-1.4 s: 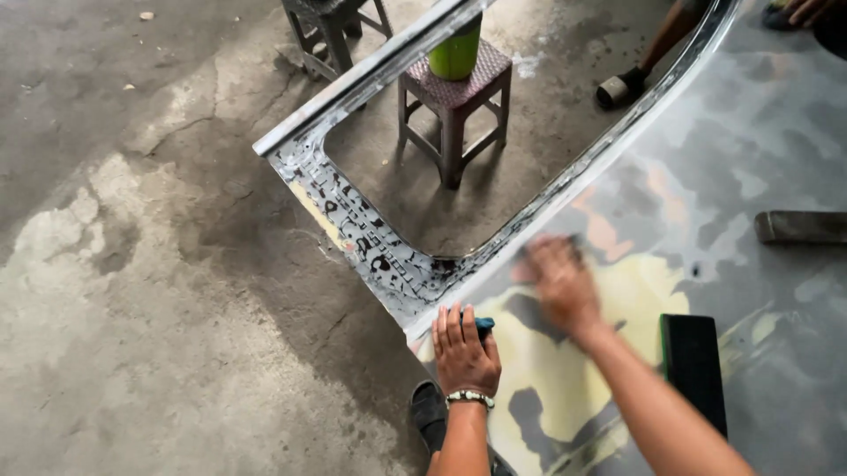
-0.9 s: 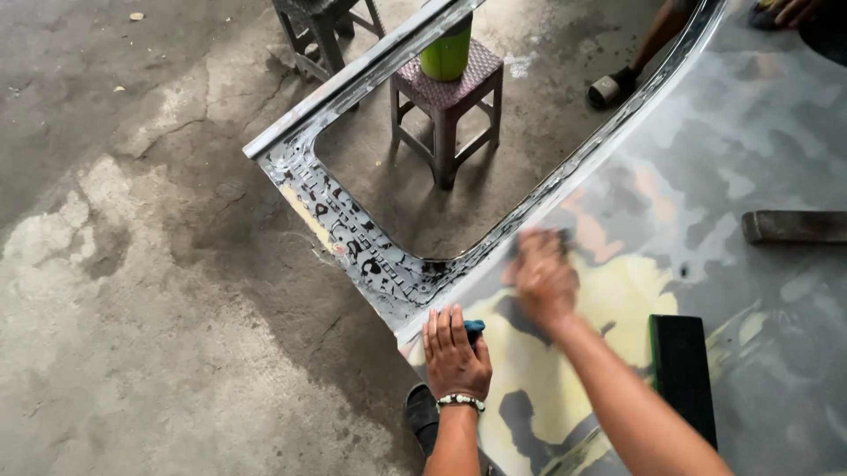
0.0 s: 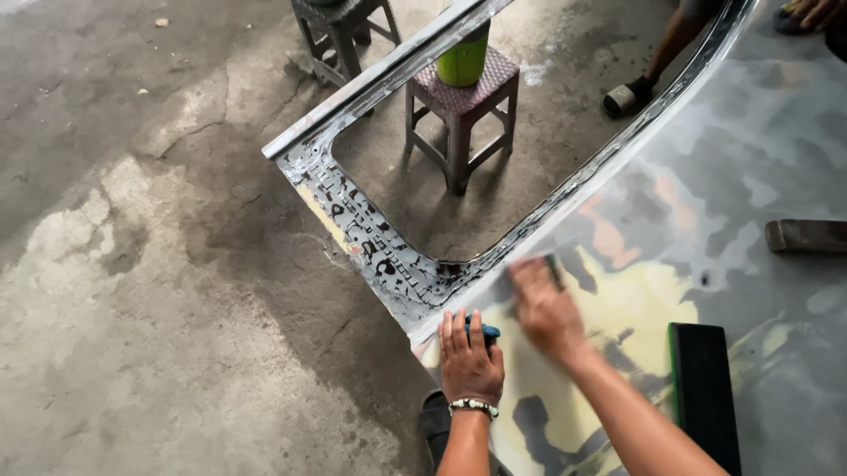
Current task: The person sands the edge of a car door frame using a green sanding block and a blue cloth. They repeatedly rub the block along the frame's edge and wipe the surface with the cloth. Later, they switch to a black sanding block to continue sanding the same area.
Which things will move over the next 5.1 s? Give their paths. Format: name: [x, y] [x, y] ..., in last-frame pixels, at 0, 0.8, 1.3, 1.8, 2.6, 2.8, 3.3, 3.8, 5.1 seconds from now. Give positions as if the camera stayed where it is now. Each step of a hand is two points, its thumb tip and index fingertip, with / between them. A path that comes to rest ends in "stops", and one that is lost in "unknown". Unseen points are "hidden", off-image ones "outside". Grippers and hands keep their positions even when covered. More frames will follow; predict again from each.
blue cloth: [487, 333] [564, 316] [490, 352] [502, 351] [466, 405] [456, 410] [461, 418] [472, 411] [524, 394]
small dark sanding block: [536, 274] [521, 273] [549, 268] [531, 306] [485, 328] [482, 372] [519, 427] [542, 438] [563, 411]
left hand: [491, 342]/[473, 310] [572, 319]/[558, 307] [501, 355]/[481, 330] [509, 349]/[490, 335] [456, 400]/[456, 387] [441, 402]/[447, 390] [447, 409]/[456, 396] [464, 405]/[464, 391] [534, 396]/[518, 380]
right hand: [515, 294]/[520, 261] [523, 299]/[485, 269] [544, 278]/[544, 249] [526, 317]/[515, 291] [464, 356]/[454, 321] [470, 402]/[457, 369] [513, 462]/[490, 429] [537, 472]/[512, 440] [560, 424]/[550, 388]

